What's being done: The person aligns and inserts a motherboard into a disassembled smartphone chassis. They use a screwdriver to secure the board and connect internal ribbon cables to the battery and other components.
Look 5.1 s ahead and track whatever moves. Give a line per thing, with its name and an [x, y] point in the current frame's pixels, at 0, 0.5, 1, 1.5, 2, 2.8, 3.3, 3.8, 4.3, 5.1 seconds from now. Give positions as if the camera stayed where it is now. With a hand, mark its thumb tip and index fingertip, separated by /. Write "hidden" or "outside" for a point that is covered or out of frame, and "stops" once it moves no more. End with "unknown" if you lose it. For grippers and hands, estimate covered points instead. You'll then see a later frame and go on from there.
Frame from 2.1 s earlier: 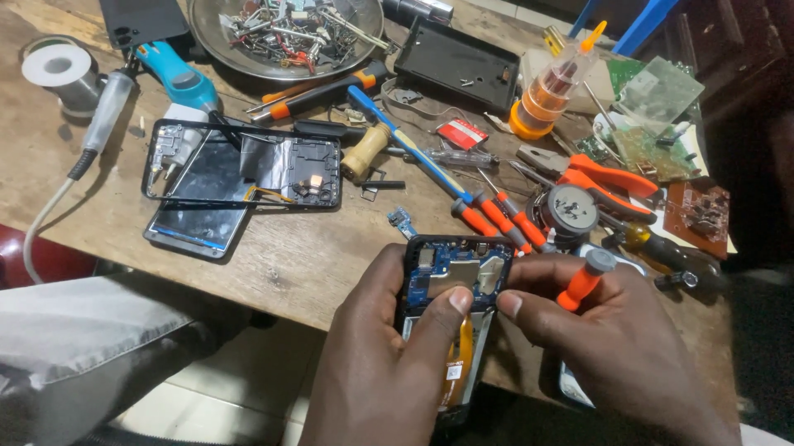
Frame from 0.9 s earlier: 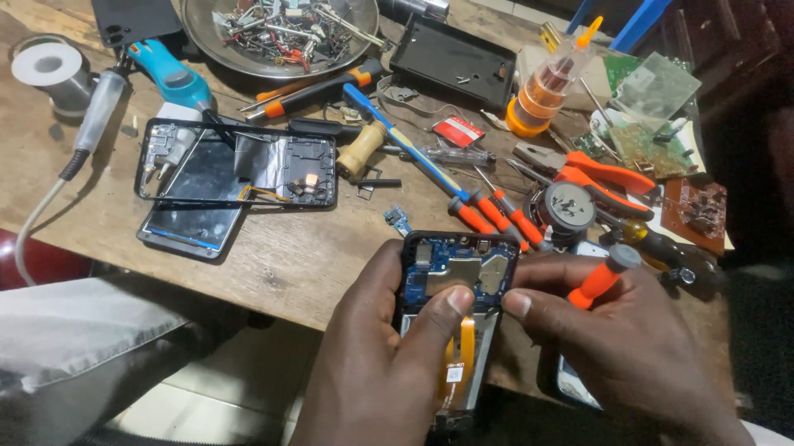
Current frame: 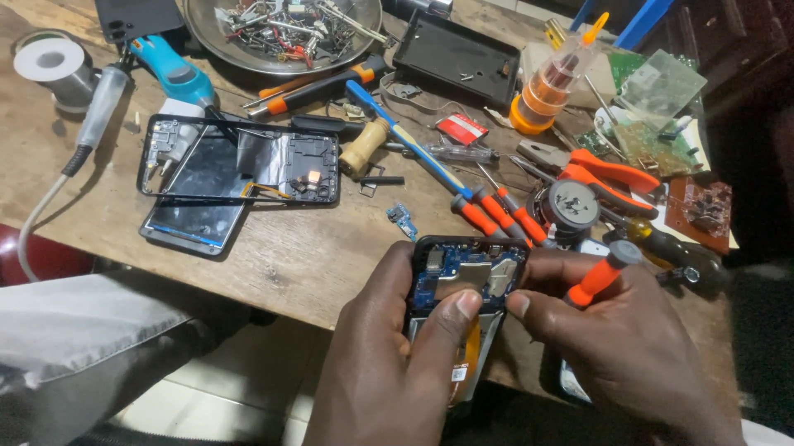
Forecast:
opened smartphone with blue motherboard: [457, 330] [458, 328] [451, 331] [436, 326] [440, 328] [454, 322] [458, 323] [427, 307] [434, 307] [438, 309]
small orange screwdriver with grey cap: [583, 294] [586, 292] [578, 292] [555, 299] [552, 298] [564, 281] [575, 280] [549, 296] [539, 310] [534, 309]
left hand: [464, 288]/[469, 271] [461, 272]/[471, 258] [463, 256]/[472, 244] [454, 227]/[469, 216] [447, 235]/[467, 225] [455, 276]/[472, 271] [454, 276]/[479, 258] [440, 227]/[462, 201] [445, 216]/[468, 190] [442, 238]/[461, 211]
right hand: [515, 298]/[502, 291] [507, 292]/[500, 280] [509, 285]/[507, 271] [492, 294]/[498, 276] [484, 291]/[496, 273] [491, 287]/[518, 253] [492, 292]/[530, 264] [479, 292]/[512, 265] [464, 273]/[496, 250] [458, 267]/[481, 254]

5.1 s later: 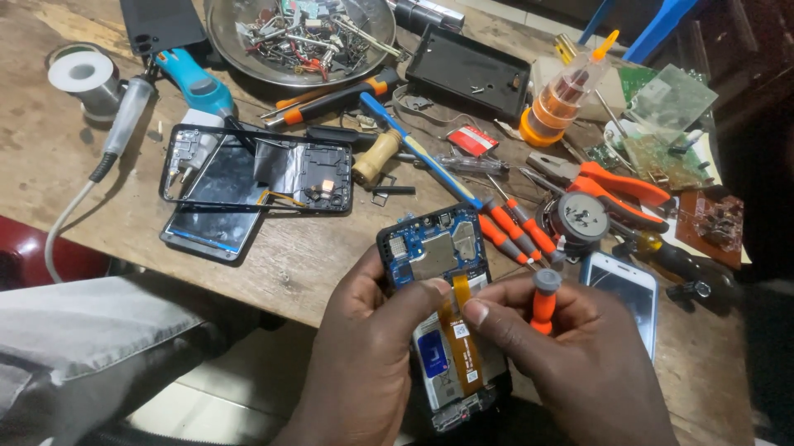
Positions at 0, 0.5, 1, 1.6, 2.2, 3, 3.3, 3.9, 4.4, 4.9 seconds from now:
opened smartphone with blue motherboard: [447, 320] [446, 313] [444, 316] [467, 328] [468, 329] [465, 331] [465, 336] [469, 342] [479, 332] [472, 333]
small orange screwdriver with grey cap: [541, 322] [547, 321] [544, 327] [556, 299] [553, 299] [552, 297] [547, 302] [555, 296] [568, 285] [565, 287]
left hand: [452, 251]/[471, 224] [449, 250]/[466, 219] [449, 262]/[466, 230] [475, 291]/[496, 245] [464, 307]/[486, 259] [466, 290]/[492, 258] [465, 296]/[496, 266] [447, 278]/[477, 263] [427, 277]/[472, 257] [456, 272]/[502, 253]
right hand: [467, 278]/[489, 266] [460, 276]/[481, 270] [469, 294]/[482, 294] [494, 290]/[508, 271] [490, 289]/[494, 292] [493, 297]/[479, 273] [487, 298]/[490, 278] [511, 289]/[508, 281] [510, 277]/[511, 289] [505, 280]/[503, 285]

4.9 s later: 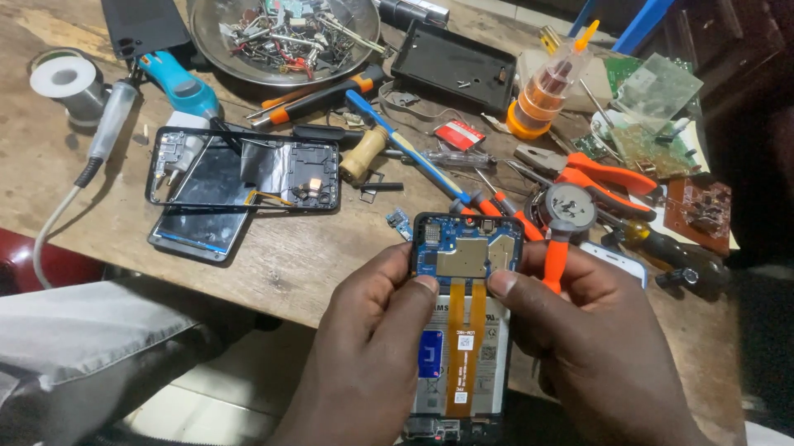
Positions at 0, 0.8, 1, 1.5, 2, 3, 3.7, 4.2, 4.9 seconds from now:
opened smartphone with blue motherboard: [460, 327] [462, 328] [462, 329] [458, 329] [454, 336] [443, 340] [416, 278] [408, 281] [424, 300]
small orange screwdriver with grey cap: [552, 279] [546, 283] [546, 284] [540, 288] [535, 292] [526, 293] [512, 304] [497, 317] [519, 315]
left hand: [441, 266]/[486, 247] [448, 258]/[494, 239] [442, 266]/[489, 247] [446, 288]/[478, 265] [444, 289]/[470, 264] [414, 242]/[446, 227] [329, 138]/[393, 133] [323, 218]/[469, 211] [392, 242]/[431, 259]
right hand: [493, 273]/[491, 279] [485, 275]/[485, 264] [487, 284]/[487, 268] [479, 287]/[472, 265] [469, 291]/[495, 298] [466, 308]/[466, 279] [477, 315]/[456, 276] [455, 338]/[446, 315] [457, 311]/[443, 280]

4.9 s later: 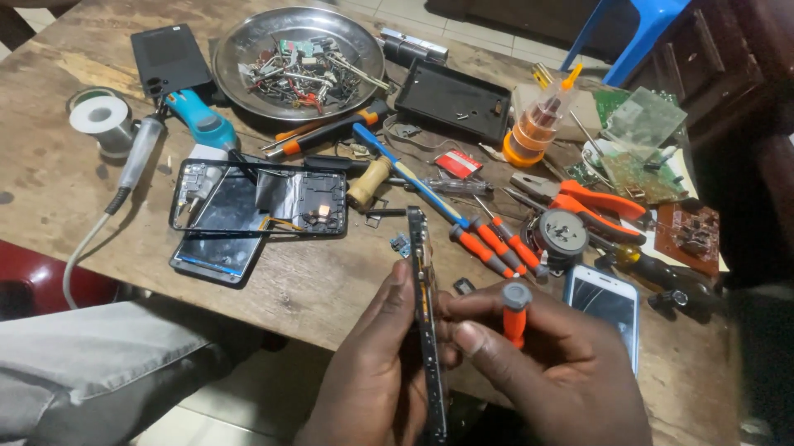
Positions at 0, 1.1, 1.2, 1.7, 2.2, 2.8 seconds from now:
opened smartphone with blue motherboard: [427, 322] [443, 326] stops
small orange screwdriver with grey cap: [514, 337] [541, 329] [540, 329] [536, 324] stops
left hand: [397, 268]/[433, 284] [449, 297]/[418, 236] stops
right hand: [456, 333]/[444, 304] [488, 327]/[486, 338] [482, 326]/[479, 336] [484, 330]/[483, 340] stops

